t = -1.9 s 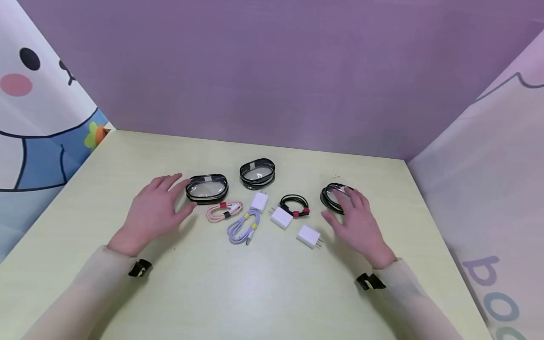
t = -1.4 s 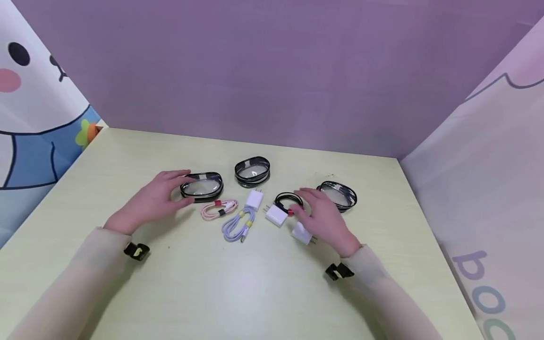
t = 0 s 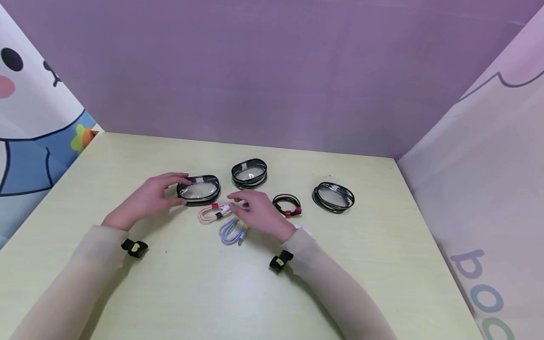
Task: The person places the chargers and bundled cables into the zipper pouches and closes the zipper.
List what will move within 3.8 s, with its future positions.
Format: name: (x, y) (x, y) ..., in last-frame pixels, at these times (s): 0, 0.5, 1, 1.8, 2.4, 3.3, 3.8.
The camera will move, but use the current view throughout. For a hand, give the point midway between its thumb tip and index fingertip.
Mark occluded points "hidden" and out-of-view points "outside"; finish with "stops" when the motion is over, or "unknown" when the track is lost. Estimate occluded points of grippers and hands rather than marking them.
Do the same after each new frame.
bundled pink cable: (216, 212) (216, 212) (216, 213) (216, 211) (214, 205) (206, 203) (205, 203)

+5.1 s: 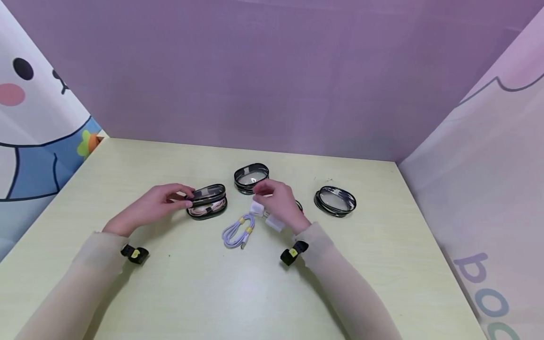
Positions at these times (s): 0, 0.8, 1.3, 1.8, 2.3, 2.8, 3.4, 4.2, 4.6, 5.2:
white USB charger: (258, 206) (257, 205) (258, 203) (244, 204) (224, 204) (218, 200) (216, 201) stops
left hand: (191, 201) (192, 201) (192, 201) (191, 196) (192, 196) (193, 197) (193, 197) (196, 204) (197, 214) (201, 211)
right hand: (252, 194) (258, 205) (258, 205) (243, 205) (223, 204) (218, 199) (220, 202) (231, 196) stops

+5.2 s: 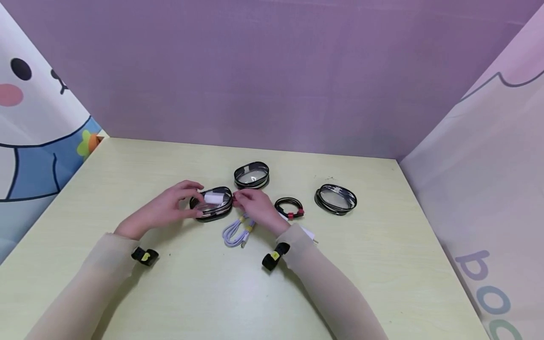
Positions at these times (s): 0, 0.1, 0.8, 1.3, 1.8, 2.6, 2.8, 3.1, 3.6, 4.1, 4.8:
clear zipper pouch with black trim: (212, 203) (212, 203) (209, 208) (198, 219) (188, 239) (222, 260) (231, 260) (246, 256) (259, 251) stops
bundled pink cable: (209, 210) (209, 211) (209, 214) (198, 225) (188, 244) (221, 266) (231, 264) (246, 259) hidden hidden hidden
white USB charger: (214, 198) (215, 198) (213, 202) (201, 213) (193, 232) (228, 253) (238, 252) (253, 249) (266, 244) stops
bundled lavender cable: (239, 230) (239, 230) (239, 230) (239, 230) (239, 230) (243, 227) (247, 225) (250, 222) (252, 218) stops
left hand: (201, 211) (204, 209) (203, 214) (189, 225) (180, 245) (214, 266) (223, 265) (239, 260) (252, 254) stops
right hand: (232, 194) (233, 194) (247, 208) (270, 220) (292, 229) (283, 246) (280, 249) (275, 247) (277, 238) stops

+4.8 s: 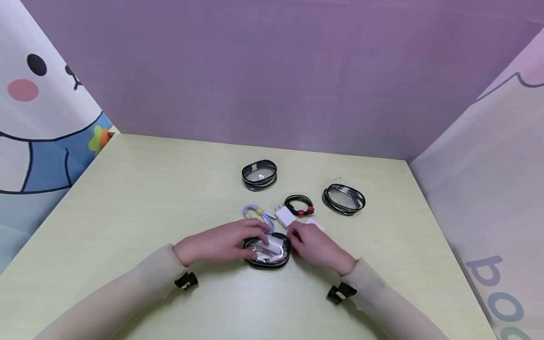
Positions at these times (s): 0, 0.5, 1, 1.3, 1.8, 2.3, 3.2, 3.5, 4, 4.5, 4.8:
left hand: (259, 253) (263, 254) (265, 261) (265, 262) (266, 260) (266, 259) (266, 258) (266, 259) (263, 246) (269, 249) (269, 248)
right hand: (286, 239) (285, 239) (287, 239) (288, 239) (292, 243) (294, 248) (294, 264) (293, 268) (296, 247) (296, 239) (297, 241)

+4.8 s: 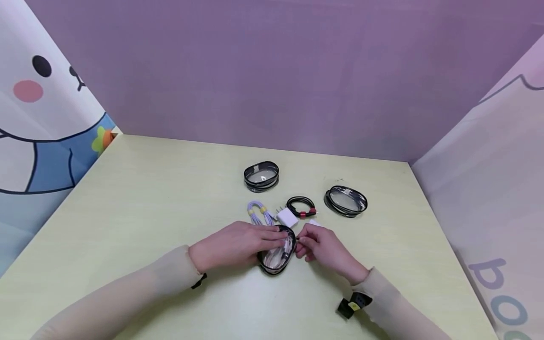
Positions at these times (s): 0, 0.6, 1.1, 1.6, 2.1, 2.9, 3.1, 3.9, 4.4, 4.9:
right hand: (298, 243) (300, 250) (300, 255) (299, 259) (294, 271) (296, 273) (302, 268) (303, 251) (306, 256) (308, 260)

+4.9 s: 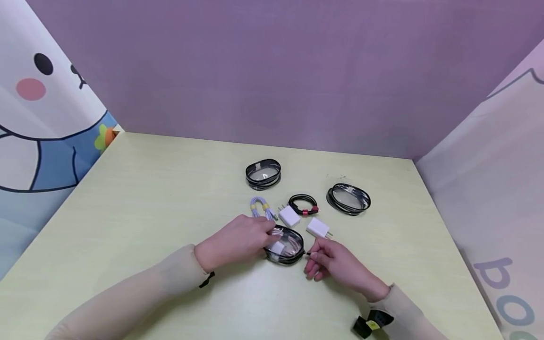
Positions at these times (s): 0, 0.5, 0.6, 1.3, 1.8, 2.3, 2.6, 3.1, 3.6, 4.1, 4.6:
clear zipper pouch with black trim: (283, 245) (284, 243) (284, 242) (283, 243) (280, 244) (258, 247) (237, 245) (210, 216) (198, 197) stops
white USB charger: (277, 247) (279, 246) (279, 246) (279, 246) (276, 246) (254, 251) (232, 249) (202, 217) (190, 197) hidden hidden
left hand: (268, 245) (271, 248) (271, 248) (272, 248) (268, 249) (246, 256) (232, 254) (208, 218) (196, 197) (208, 195) (233, 189)
right hand: (310, 258) (306, 261) (304, 261) (300, 262) (301, 262) (307, 258) (311, 253) (314, 248) (314, 248) (315, 245) (311, 240)

